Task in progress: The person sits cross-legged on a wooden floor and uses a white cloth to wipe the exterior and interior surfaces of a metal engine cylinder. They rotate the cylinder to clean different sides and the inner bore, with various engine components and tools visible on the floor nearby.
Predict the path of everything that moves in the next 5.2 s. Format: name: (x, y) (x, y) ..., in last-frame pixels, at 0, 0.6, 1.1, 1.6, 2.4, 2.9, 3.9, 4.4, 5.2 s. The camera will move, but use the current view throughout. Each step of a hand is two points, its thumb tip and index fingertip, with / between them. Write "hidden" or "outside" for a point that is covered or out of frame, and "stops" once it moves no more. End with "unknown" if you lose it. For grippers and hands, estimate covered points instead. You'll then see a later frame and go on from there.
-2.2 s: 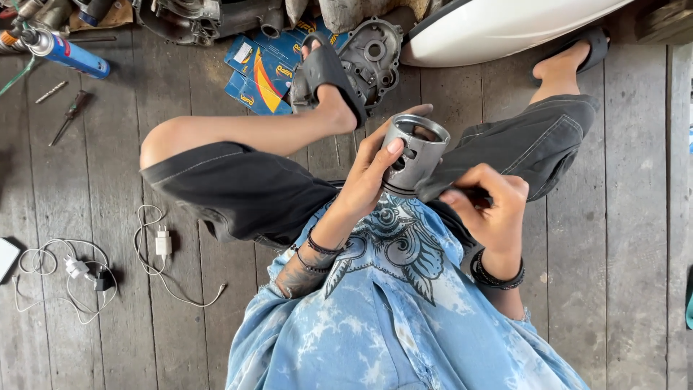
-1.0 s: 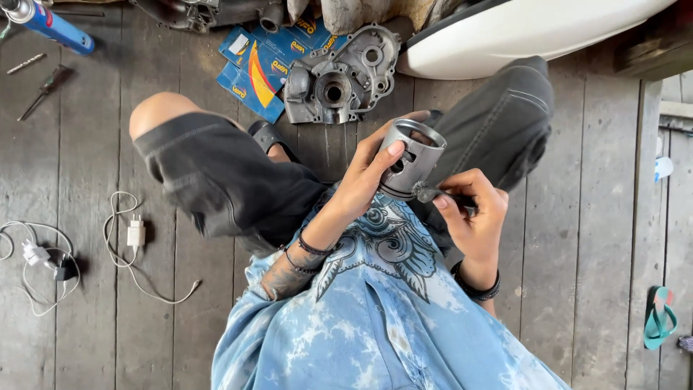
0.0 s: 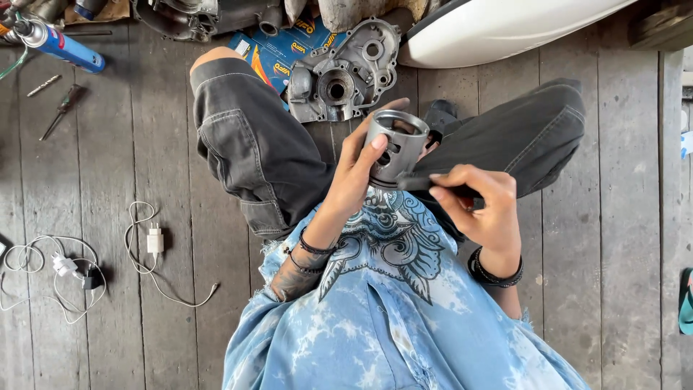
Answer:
silver metal piston: (395, 147) (404, 157) (401, 160) (398, 163) (400, 166) (399, 166) (389, 154) (388, 156) (381, 159)
dark folded sandpaper strip: (424, 183) (433, 184) (450, 173) (450, 171) (442, 183) (450, 173) (436, 173) (440, 171) (434, 163)
left hand: (381, 131)/(400, 97) (397, 159)/(405, 108) (402, 175)/(403, 110) (403, 191)/(406, 117) (382, 166)/(405, 113) (385, 172)/(402, 116) (398, 176)/(375, 102) (399, 188)/(375, 106) (405, 200)/(373, 117)
right hand: (430, 183)/(438, 182) (442, 176)/(446, 171) (456, 166)/(462, 161) (458, 165)/(461, 159) (450, 176)/(454, 169) (456, 165)/(460, 160) (439, 178)/(443, 174) (442, 175)/(446, 174) (446, 169)/(443, 171)

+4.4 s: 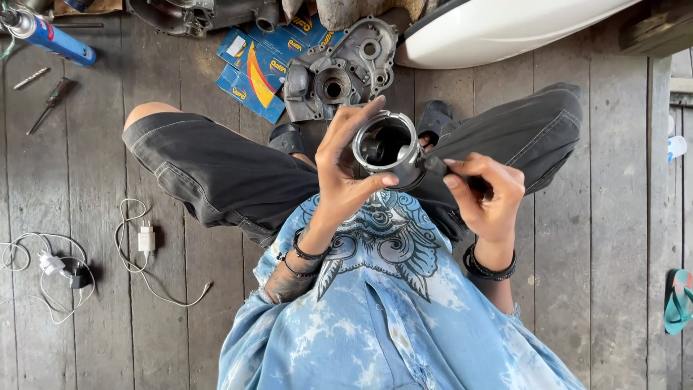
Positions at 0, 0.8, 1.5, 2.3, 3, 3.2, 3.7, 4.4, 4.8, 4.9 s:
silver metal piston: (390, 149) (382, 153) (380, 147) (380, 134) (383, 138) (389, 141) (394, 139) (396, 149) stops
dark folded sandpaper strip: (440, 167) (434, 158) (426, 154) (421, 160) (420, 175) (443, 149) (454, 150) (442, 161) (437, 176) (423, 187)
left hand: (400, 182)/(376, 99) (406, 195)/(374, 110) (403, 179)/(372, 107) (351, 113)/(363, 109) (349, 120)/(377, 100) (359, 128)/(381, 107) (377, 143)/(382, 100) (391, 171)/(384, 90) (401, 190)/(403, 107) (404, 184)/(404, 103)
right hand: (442, 171)/(446, 170) (446, 165)/(443, 167) (436, 166)/(430, 166) (429, 169)/(432, 163) (422, 173)/(428, 171) (448, 157)/(451, 157) (458, 159)/(462, 156) (447, 161)/(450, 153) (438, 170)/(443, 164) (428, 182)/(433, 175)

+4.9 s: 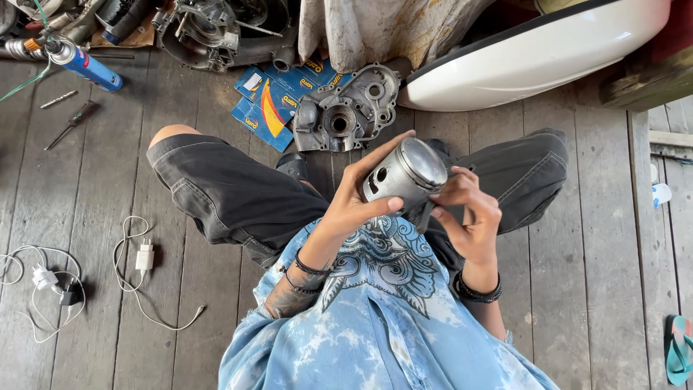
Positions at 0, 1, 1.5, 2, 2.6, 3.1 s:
dark folded sandpaper strip: (423, 211) (423, 213) (421, 215) (438, 206) (419, 219) (427, 214)
right hand: (427, 207)/(432, 201) (431, 206)/(438, 204) (428, 204)/(435, 203) (445, 196)/(453, 194) (423, 210)/(432, 207) (431, 213)/(438, 205)

